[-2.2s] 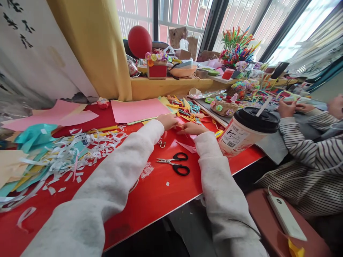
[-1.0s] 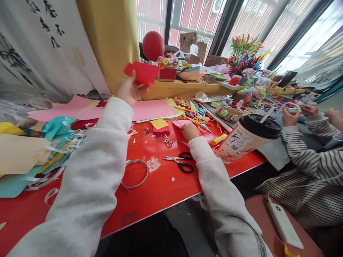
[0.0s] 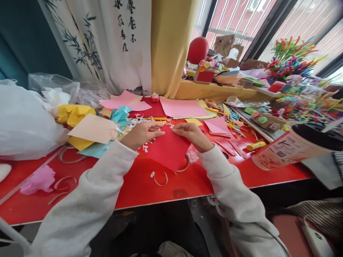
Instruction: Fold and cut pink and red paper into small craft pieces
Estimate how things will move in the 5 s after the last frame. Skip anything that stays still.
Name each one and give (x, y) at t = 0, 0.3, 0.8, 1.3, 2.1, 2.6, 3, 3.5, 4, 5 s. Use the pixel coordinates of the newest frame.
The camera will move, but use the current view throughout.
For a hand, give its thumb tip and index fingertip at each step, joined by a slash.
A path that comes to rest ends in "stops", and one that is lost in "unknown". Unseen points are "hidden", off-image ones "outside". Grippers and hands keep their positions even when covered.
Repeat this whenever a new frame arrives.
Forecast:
red paper sheet: (169, 148) (167, 159) (173, 169) (170, 175) (178, 183) (180, 187) (180, 188) (179, 188) (183, 186) (178, 189)
left hand: (166, 133)/(165, 128) (165, 135)/(164, 138) (170, 143)/(166, 150) (168, 151)/(165, 155) (169, 156)/(168, 159) (170, 163)/(168, 165) (171, 165)/(164, 164) (170, 166)/(164, 167) (170, 164)/(166, 164) (168, 171)/(163, 168)
right hand: (173, 130)/(172, 132) (166, 143)/(168, 147) (169, 151)/(169, 154) (168, 158)/(171, 161) (171, 165)/(176, 167) (171, 171)/(179, 169) (171, 172)/(180, 170) (170, 171)/(179, 170) (173, 170)/(182, 169) (167, 174)/(177, 172)

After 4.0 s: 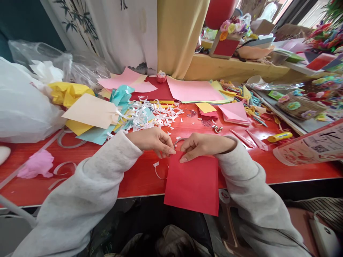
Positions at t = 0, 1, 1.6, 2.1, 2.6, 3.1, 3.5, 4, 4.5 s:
red paper sheet: (192, 181) (187, 185) (187, 183) (184, 178) (183, 177) (186, 180) (186, 179) (184, 180) (180, 179)
left hand: (177, 155)/(172, 154) (174, 163)/(169, 159) (176, 165)/(168, 160) (177, 163)/(166, 156) (174, 155)/(167, 157) (176, 156)/(172, 155) (174, 154)/(171, 157) (175, 158)/(167, 157) (174, 160)/(169, 157)
right hand: (182, 163)/(192, 161) (174, 167)/(185, 164) (172, 162)/(185, 162) (172, 154)/(174, 158) (171, 148)/(184, 154) (174, 160)/(180, 160) (174, 162)/(179, 161) (174, 163)/(181, 161) (174, 162)/(176, 162)

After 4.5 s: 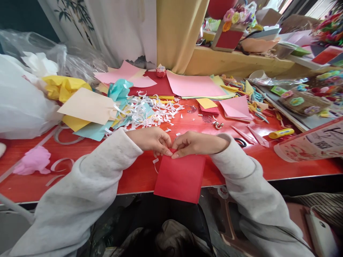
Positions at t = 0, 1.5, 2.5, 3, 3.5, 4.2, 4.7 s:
red paper sheet: (180, 176) (178, 169) (173, 162) (174, 161) (171, 160) (170, 157) (170, 155)
left hand: (174, 156)/(168, 153) (173, 151)/(164, 151) (171, 146)/(165, 147) (171, 143)/(167, 146) (171, 141)/(166, 145) stops
right hand: (173, 158)/(176, 159) (171, 146)/(172, 149) (173, 142)/(170, 143) (173, 141)/(172, 142) (174, 141)/(171, 142) (172, 140)/(171, 142) (172, 138)/(171, 139)

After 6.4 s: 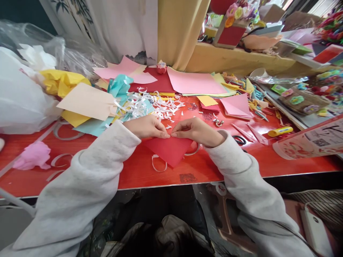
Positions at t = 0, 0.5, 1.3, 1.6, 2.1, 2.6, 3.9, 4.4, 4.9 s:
red paper sheet: (169, 148) (169, 146) (170, 145) (170, 144) (169, 142) (169, 142) (171, 138) (170, 138) (173, 134)
right hand: (172, 136)/(172, 136) (172, 134)/(172, 135) (173, 134)/(172, 135) (173, 133)/(172, 135) (172, 134)/(173, 134) (172, 134)/(172, 134) (174, 131)/(173, 134) (176, 132)/(174, 135) (177, 130)/(177, 133)

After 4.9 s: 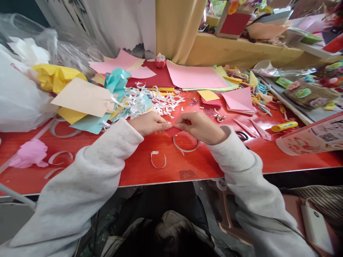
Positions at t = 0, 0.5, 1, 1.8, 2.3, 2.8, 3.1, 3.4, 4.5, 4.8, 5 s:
red paper sheet: (172, 131) (172, 130) (172, 127) (210, 70) (178, 84) (179, 89) (171, 86) (174, 89) (201, 71) (183, 91) (182, 92)
thin roll of tape: (186, 140) (186, 140) (186, 140) (190, 128) (173, 110) (176, 113) (175, 116) (176, 117) (180, 121) (182, 119) (185, 123)
left hand: (173, 128)/(164, 135) (172, 128)/(166, 133) (171, 126)/(169, 129) (182, 132)/(184, 133) (187, 111)/(177, 102) (186, 116)/(179, 114) (176, 116)/(175, 119) (177, 113)/(178, 120) (180, 115)/(179, 97) (174, 105)/(175, 104) (175, 107)/(179, 96)
right hand: (177, 126)/(176, 129) (175, 128)/(173, 130) (175, 126)/(174, 127) (215, 84)/(203, 90) (187, 100)/(179, 102) (185, 99)/(181, 98) (180, 101)/(178, 100) (180, 98)/(177, 102) (205, 84)/(198, 95) (189, 97)/(185, 103) (187, 98)/(182, 104)

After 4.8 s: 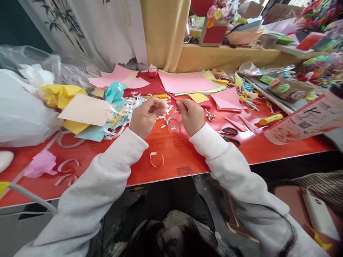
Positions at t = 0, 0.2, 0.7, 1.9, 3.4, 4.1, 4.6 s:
red paper sheet: (173, 97) (171, 98) (164, 97) (164, 97) (164, 98) (165, 97) (168, 96)
left hand: (166, 110)/(166, 109) (166, 111)/(168, 102) (161, 105)/(160, 104) (161, 104)/(163, 104) (164, 106)/(164, 103) (161, 101)/(164, 102) (164, 104)/(165, 104)
right hand: (178, 101)/(176, 107) (176, 103)/(173, 109) (171, 106)/(168, 114) (171, 104)/(168, 115) (172, 105)/(168, 116) (173, 104)/(170, 115) (175, 103)/(169, 113)

